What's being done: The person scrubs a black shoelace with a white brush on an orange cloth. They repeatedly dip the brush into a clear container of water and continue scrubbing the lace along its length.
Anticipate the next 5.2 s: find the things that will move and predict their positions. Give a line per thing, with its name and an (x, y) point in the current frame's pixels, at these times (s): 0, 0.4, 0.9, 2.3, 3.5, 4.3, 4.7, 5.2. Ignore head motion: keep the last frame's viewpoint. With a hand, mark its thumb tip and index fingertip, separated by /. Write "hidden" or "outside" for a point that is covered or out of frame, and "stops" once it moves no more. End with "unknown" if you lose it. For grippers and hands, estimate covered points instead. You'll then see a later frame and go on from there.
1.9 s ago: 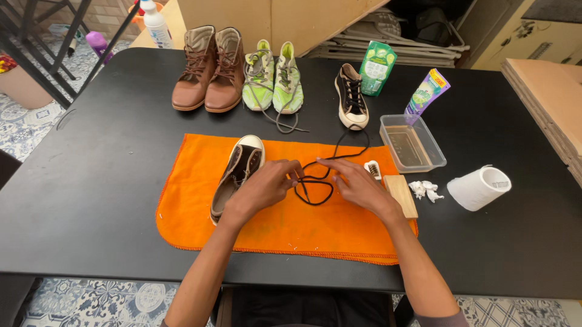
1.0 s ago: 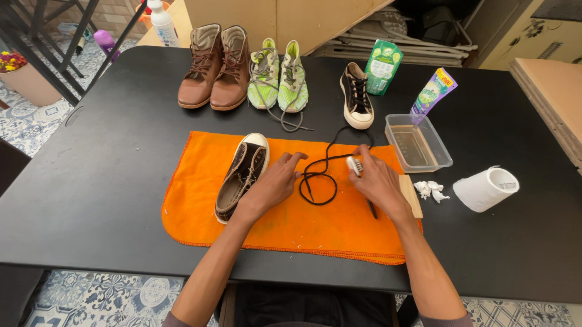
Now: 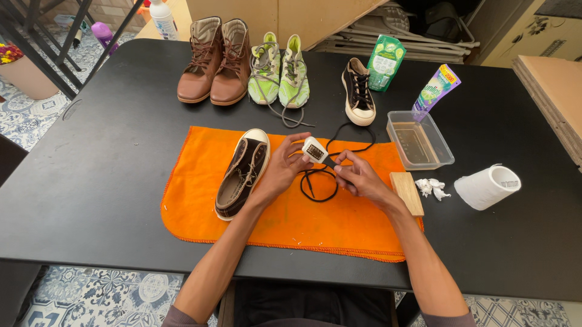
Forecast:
white brush with black handle: (320, 155) (320, 159) (324, 164) (420, 127) (358, 150) (356, 148) (357, 145) (353, 147)
black shoelace: (324, 168) (324, 168) (324, 168) (324, 168) (316, 167) (323, 174) (335, 165) (337, 170)
left hand: (309, 157)/(309, 134) (299, 154)/(311, 143) (315, 168)/(317, 153) (295, 173)/(292, 169) (297, 144)/(296, 142) (322, 158)/(324, 156) (324, 158)/(324, 153) (328, 174)/(331, 172)
right hand: (335, 168)/(336, 165) (337, 168)/(330, 170) (331, 173)/(329, 164) (428, 138)/(431, 137) (372, 162)/(371, 154) (336, 167)/(338, 168) (337, 166)/(342, 168) (344, 169)/(348, 170)

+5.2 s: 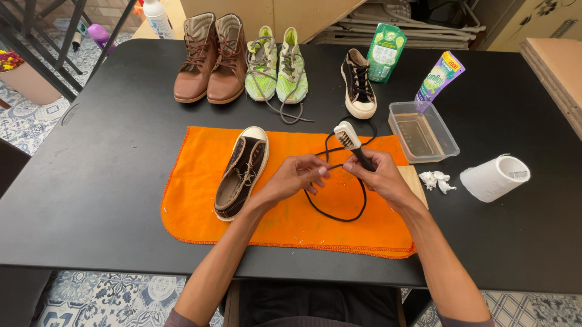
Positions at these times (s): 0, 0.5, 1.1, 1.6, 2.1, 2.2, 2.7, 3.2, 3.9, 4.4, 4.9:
white brush with black handle: (351, 143) (350, 140) (360, 139) (346, 157) (352, 151) (335, 163) (334, 163) (337, 159) (341, 157) (333, 163) (338, 160)
black shoelace: (334, 168) (337, 171) (331, 170) (323, 163) stops
left hand: (328, 171)/(331, 168) (341, 178)/(340, 169) (329, 177)/(334, 177) (320, 164)/(323, 163) stops
right hand: (343, 165)/(348, 165) (336, 161)/(338, 163) (344, 156)/(344, 158) (353, 167)/(348, 170) (358, 164)/(359, 167) (340, 174)/(343, 175) (340, 174)/(341, 177) (344, 171)/(344, 174) (346, 169)/(346, 173) (339, 172)/(340, 175) (343, 172)/(345, 174)

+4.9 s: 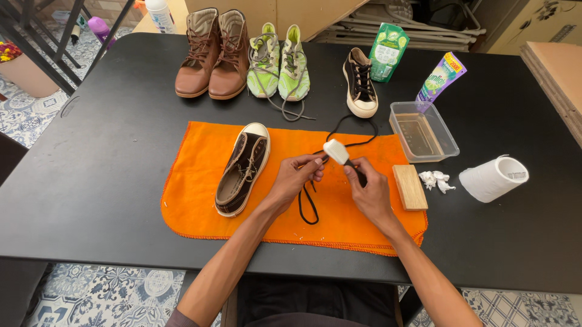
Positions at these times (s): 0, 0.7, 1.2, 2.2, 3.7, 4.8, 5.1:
white brush with black handle: (340, 156) (337, 158) (363, 145) (339, 155) (345, 152) stops
black shoelace: (322, 160) (319, 161) (333, 168) (322, 160) stops
left hand: (321, 161)/(325, 158) (319, 159)/(323, 155) (336, 176)/(341, 173) (324, 162)/(323, 165) stops

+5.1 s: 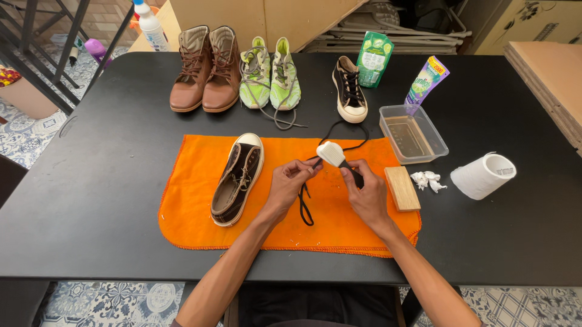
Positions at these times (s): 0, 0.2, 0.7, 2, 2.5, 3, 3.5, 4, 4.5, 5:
white brush with black handle: (336, 158) (324, 169) (335, 161) (331, 164) (336, 156) (346, 152) (346, 153) (357, 151) (369, 147) (334, 161)
black shoelace: (316, 163) (311, 169) (314, 164) (312, 165) (314, 161) (317, 159) (317, 159) (328, 177) (330, 178) (318, 167)
left hand: (317, 168)/(318, 172) (313, 168)/(310, 171) (315, 168)/(317, 170) (314, 168)/(315, 170) (311, 166)/(313, 171) (310, 166)/(310, 173) (310, 166)/(310, 172) (335, 185)/(336, 186) (335, 187)/(335, 189) (321, 172)/(319, 176)
right hand: (344, 169)/(346, 171) (332, 179)/(334, 178) (342, 171)/(345, 172) (337, 174)/(339, 174) (344, 168)/(345, 170) (353, 164)/(353, 170) (353, 163)/(351, 169) (342, 169)/(340, 172) (355, 161)/(353, 169) (345, 171)/(347, 174)

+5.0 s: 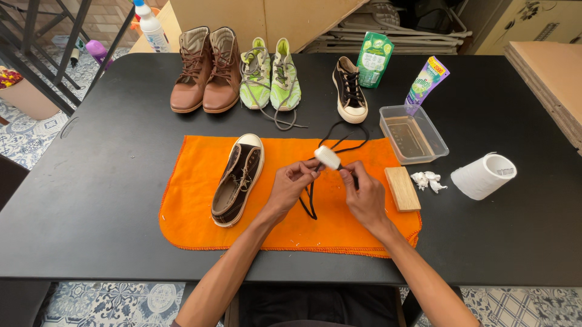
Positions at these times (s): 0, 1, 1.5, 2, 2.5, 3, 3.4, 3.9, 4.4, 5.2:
white brush with black handle: (332, 162) (343, 155) (331, 165) (326, 167) (329, 162) (334, 159) (329, 163) (339, 156) (338, 157) (349, 150)
right hand: (342, 171)/(345, 174) (353, 165)/(355, 171) (338, 175)/(344, 178) (335, 175)/(340, 179) (337, 173)/(343, 174) (342, 169)/(348, 172) (337, 173)/(343, 176) (347, 167)/(352, 172) (347, 167)/(349, 172) (358, 163)/(353, 170)

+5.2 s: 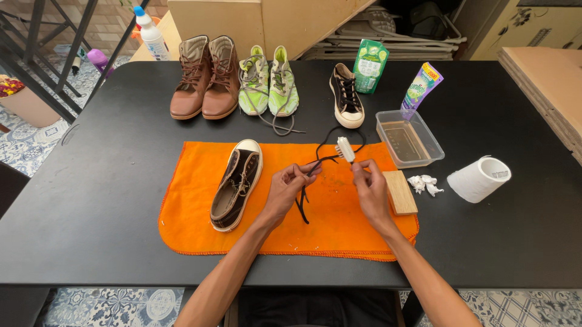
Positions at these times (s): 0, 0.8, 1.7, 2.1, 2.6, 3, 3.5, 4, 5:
white brush with black handle: (347, 154) (374, 149) (335, 161) (330, 165) (328, 165) (322, 173) (324, 168) (331, 163) (340, 159)
black shoelace: (315, 165) (335, 179) (317, 168) (315, 169) (312, 170) (309, 176) (309, 171) (310, 167) (311, 163)
left hand: (311, 178)/(310, 182) (335, 201)/(336, 200) (318, 179)/(315, 182) (315, 178)/(311, 182) (312, 176)/(308, 181) (307, 177)/(304, 182) stops
right hand: (356, 167)/(351, 174) (358, 163)/(356, 167) (344, 171)/(345, 176) (339, 173)/(339, 180) (338, 174)/(338, 180) (330, 181)/(333, 185) (334, 178)/(336, 180) (339, 174)/(343, 175) (347, 171)/(348, 176)

